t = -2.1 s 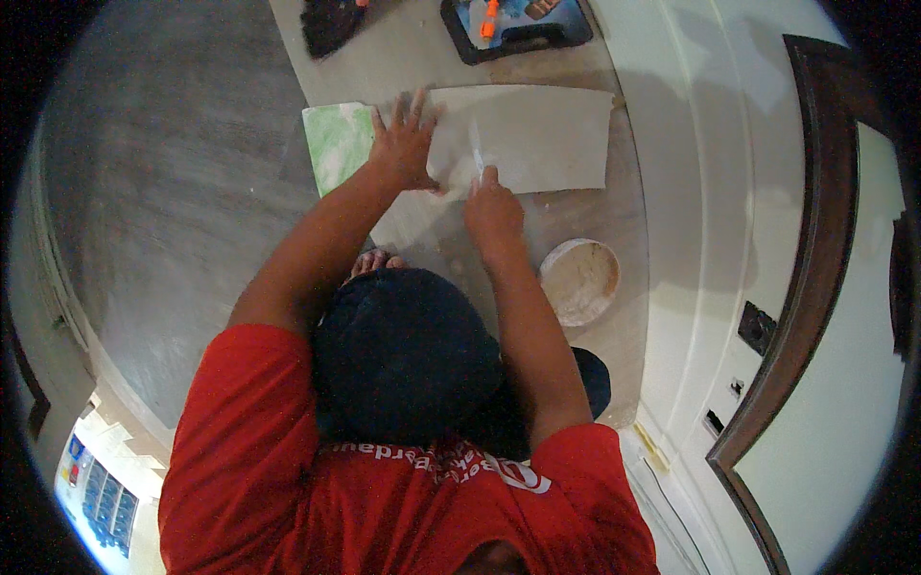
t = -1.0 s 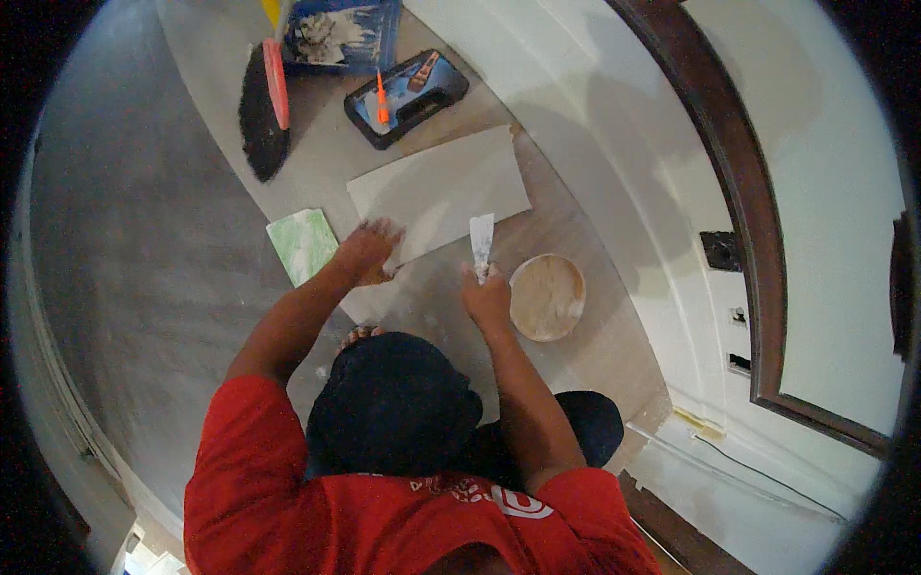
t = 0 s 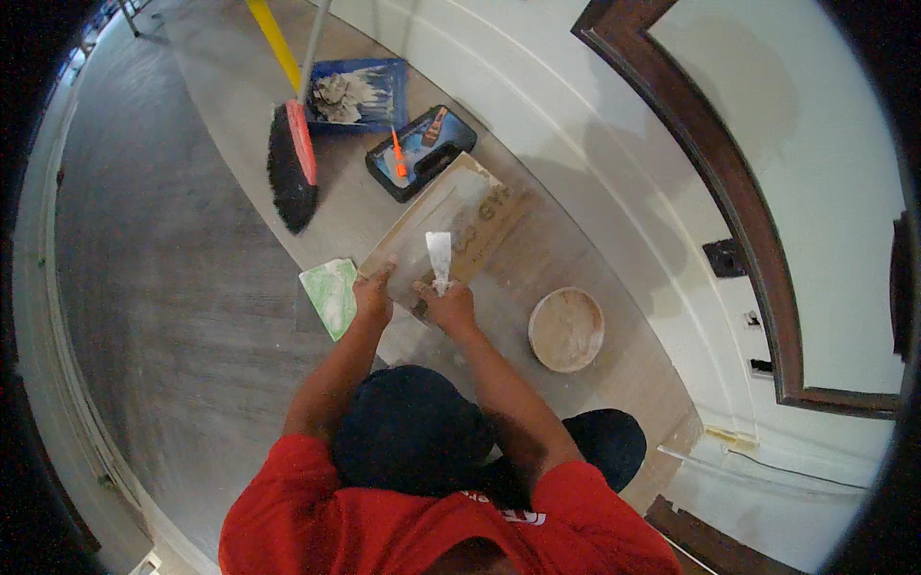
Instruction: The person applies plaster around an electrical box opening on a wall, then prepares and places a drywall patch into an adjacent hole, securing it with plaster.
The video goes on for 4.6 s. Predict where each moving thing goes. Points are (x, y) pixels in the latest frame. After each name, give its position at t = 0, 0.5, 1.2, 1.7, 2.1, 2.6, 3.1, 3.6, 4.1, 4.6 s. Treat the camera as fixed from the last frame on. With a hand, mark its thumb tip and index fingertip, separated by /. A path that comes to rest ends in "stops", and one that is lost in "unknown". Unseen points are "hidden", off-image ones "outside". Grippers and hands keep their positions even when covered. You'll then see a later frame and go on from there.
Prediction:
putty knife: (440, 263) (450, 265) (402, 254) (392, 247) (416, 291) (428, 317) (469, 281) (409, 298) (423, 302) (438, 306)
large drywall board with printed brown backing: (449, 230) (459, 264) (457, 262) (455, 259) (457, 259) (454, 255) (456, 249) (457, 247) (588, 331) (588, 331)
small drywall patch: hidden hidden hidden hidden hidden hidden hidden (355, 256) (390, 221) (569, 258)
left hand: (388, 259)/(388, 255) (393, 259)/(384, 252) (369, 251)/(367, 256) (375, 242)/(366, 255) (376, 241)/(366, 250) (375, 239)/(363, 245) (365, 217)/(371, 220) (352, 229)/(346, 235) (369, 155)/(427, 146) (571, 171)/(626, 195)
right hand: (417, 284)/(429, 292) (432, 288)/(442, 293) (404, 269)/(416, 269) (395, 265)/(405, 262) (422, 311)/(430, 306) (433, 338)/(440, 336) (457, 304)/(473, 302) (406, 319)/(417, 313) (447, 291)/(449, 278) (547, 323)/(575, 255)

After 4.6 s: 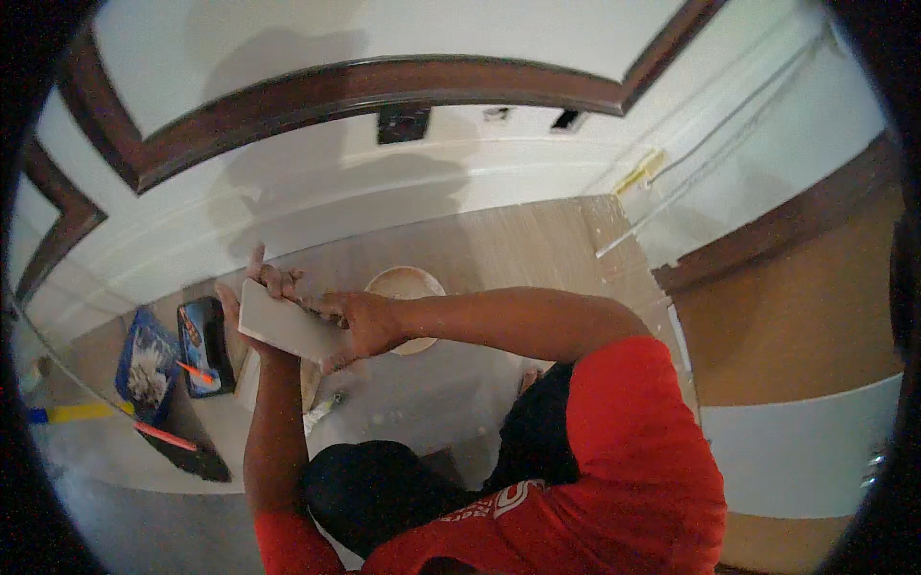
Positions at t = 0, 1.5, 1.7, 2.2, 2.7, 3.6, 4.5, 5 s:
small drywall patch: (288, 323) (553, 130) (552, 128) (552, 129) (554, 127) (280, 355) (277, 385) (277, 382)
left hand: (217, 289)/(260, 239) (354, 288)/(342, 281) (355, 292)/(342, 283) (371, 291)/(356, 280) (372, 296)/(358, 283) (304, 371)/(235, 335) (301, 389)/(270, 390) (300, 386)/(271, 391)
right hand: (331, 374)/(300, 305) (534, 153)/(572, 140) (533, 152)/(572, 135) (532, 146)/(571, 134) (534, 141)/(569, 135) (325, 341)/(276, 316) (308, 378)/(278, 365) (304, 380)/(277, 364)

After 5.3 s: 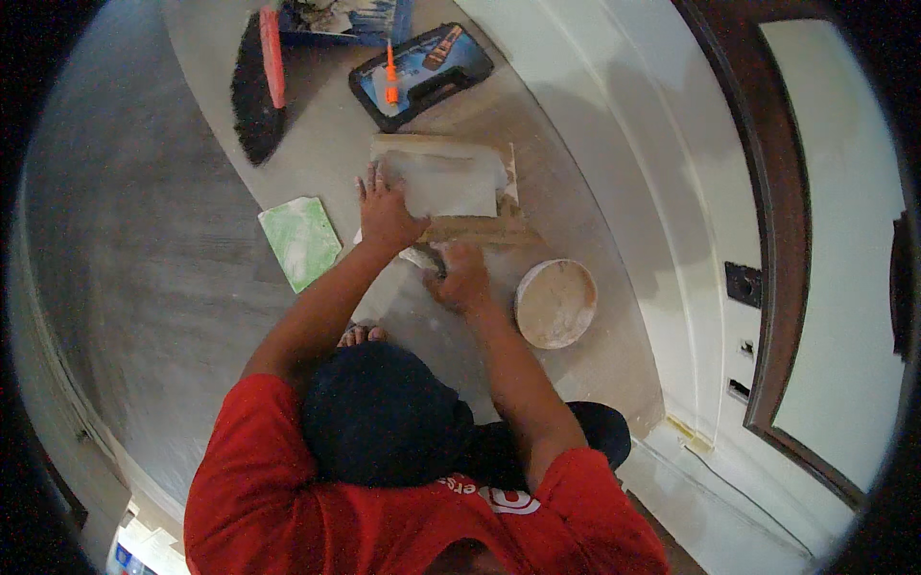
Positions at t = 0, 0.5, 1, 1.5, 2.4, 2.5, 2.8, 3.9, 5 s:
putty knife: (422, 259) (466, 249) (441, 198) (440, 196) (438, 216) (438, 219) (430, 252) (478, 222) (401, 203)
small drywall patch: (426, 185) (428, 182) (420, 187) (419, 187) (417, 193) (417, 194) (408, 183) (395, 211) (370, 192)
small drywall offcut with brown backing: hidden hidden hidden hidden hidden hidden hidden (456, 203) (435, 196)
left hand: (427, 216)/(398, 175) (422, 212)/(400, 174) (428, 213)/(401, 174) (426, 213)/(403, 174) (415, 216)/(403, 174) (415, 216)/(403, 174) (411, 209)/(398, 172) (388, 204)/(380, 215) (378, 186)/(362, 196)
right hand: (431, 271)/(441, 240) (455, 279)/(458, 274) (439, 229)/(447, 226) (438, 229)/(444, 230) (434, 250)/(444, 250) (435, 253)/(444, 252) (435, 279)/(443, 278) (455, 230)/(479, 225) (405, 229)/(414, 227)

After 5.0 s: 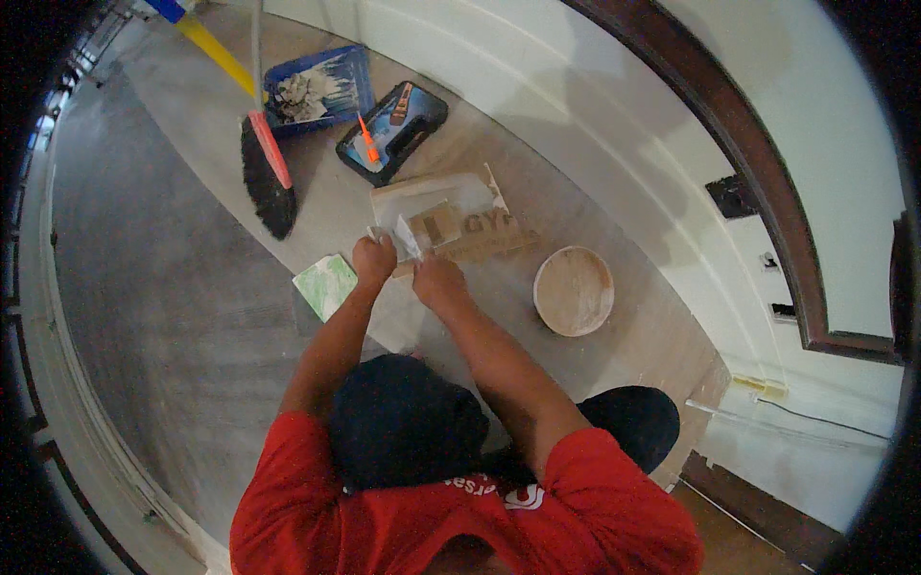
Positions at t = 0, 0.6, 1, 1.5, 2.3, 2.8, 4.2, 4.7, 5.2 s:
putty knife: (409, 240) (443, 247) (466, 261) (466, 261) (466, 261) (466, 261) hidden hidden hidden
small drywall patch: (384, 241) (389, 188) (522, 183) (671, 257) (775, 318) (780, 312) (769, 317) stops
small drywall offcut with brown backing: (435, 226) (417, 271) (417, 271) (417, 271) hidden hidden hidden hidden hidden
left hand: (389, 234)/(379, 247) (376, 183)/(389, 183) (504, 186)/(508, 188) (651, 257)/(644, 249) (668, 299)/(673, 259) (618, 277)/(615, 238) (606, 311)/(605, 275) (612, 322)/(612, 290) (607, 325)/(614, 290)
right hand: (419, 261)/(428, 260) (451, 275)/(460, 262) (520, 217)/(557, 168) (671, 272)/(684, 250) (763, 311)/(777, 326) (775, 304)/(788, 320) stops

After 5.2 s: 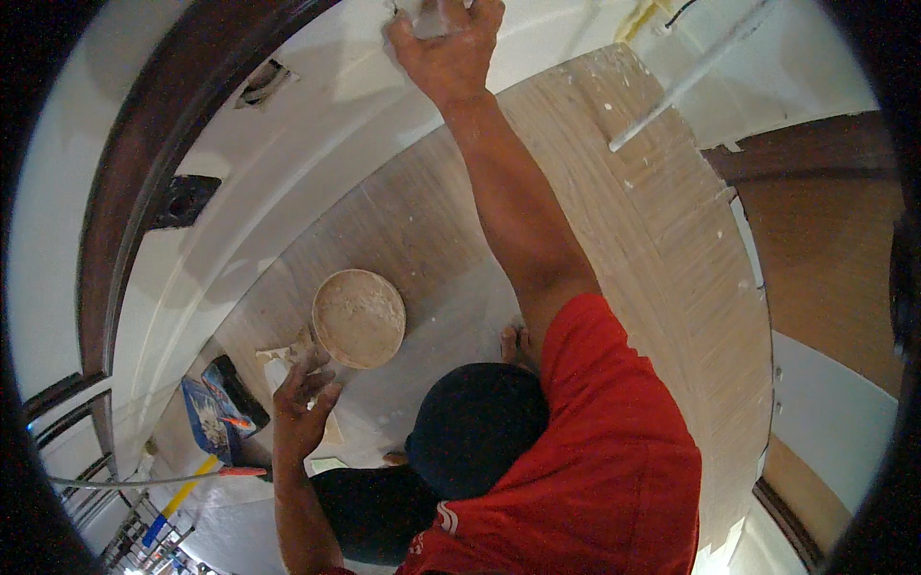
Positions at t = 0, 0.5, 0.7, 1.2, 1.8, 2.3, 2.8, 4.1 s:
small drywall patch: (426, 14) outside outside outside outside outside (352, 108) (260, 482)
left hand: (337, 390)/(316, 351) (336, 391)/(314, 350) (330, 389)/(303, 344) (325, 394)/(293, 347) (321, 401)/(291, 356) (318, 395)/(287, 352) (287, 402)/(275, 347) (260, 502)/(246, 471)
right hand: (399, 14)/outside (445, 14)/outside (433, 21)/outside (407, 30)/outside (401, 14)/outside (403, 16)/outside (368, 133)/(377, 114) (319, 391)/(317, 391)

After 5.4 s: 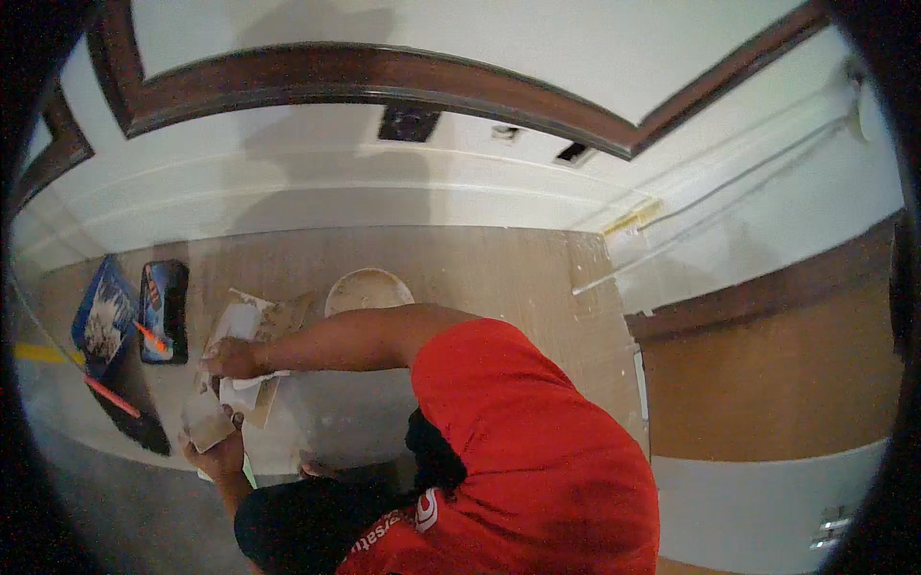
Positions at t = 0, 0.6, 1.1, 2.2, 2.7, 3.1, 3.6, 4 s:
putty knife: (253, 379) (253, 379) (253, 379) (282, 290) (374, 308) (371, 304) (369, 313) (362, 329)
small drywall patch: (206, 421) (203, 408) (221, 397) (240, 368) (302, 345) (307, 343) (325, 342) (325, 341)
left hand: (185, 429)/(197, 397) (178, 423)/(192, 384) (193, 408)/(210, 382) (220, 367)/(239, 352) (291, 343)/(305, 337) (294, 335)/(310, 333) (319, 340)/(328, 338) (316, 335)/(329, 334)
right hand: (208, 369)/(215, 379) (216, 321)/(210, 338) (253, 340)/(245, 323) (322, 297)/(323, 285) (402, 319)/(401, 312) (391, 323)/(393, 317) (387, 329)/(395, 326) (381, 344)/(386, 340)

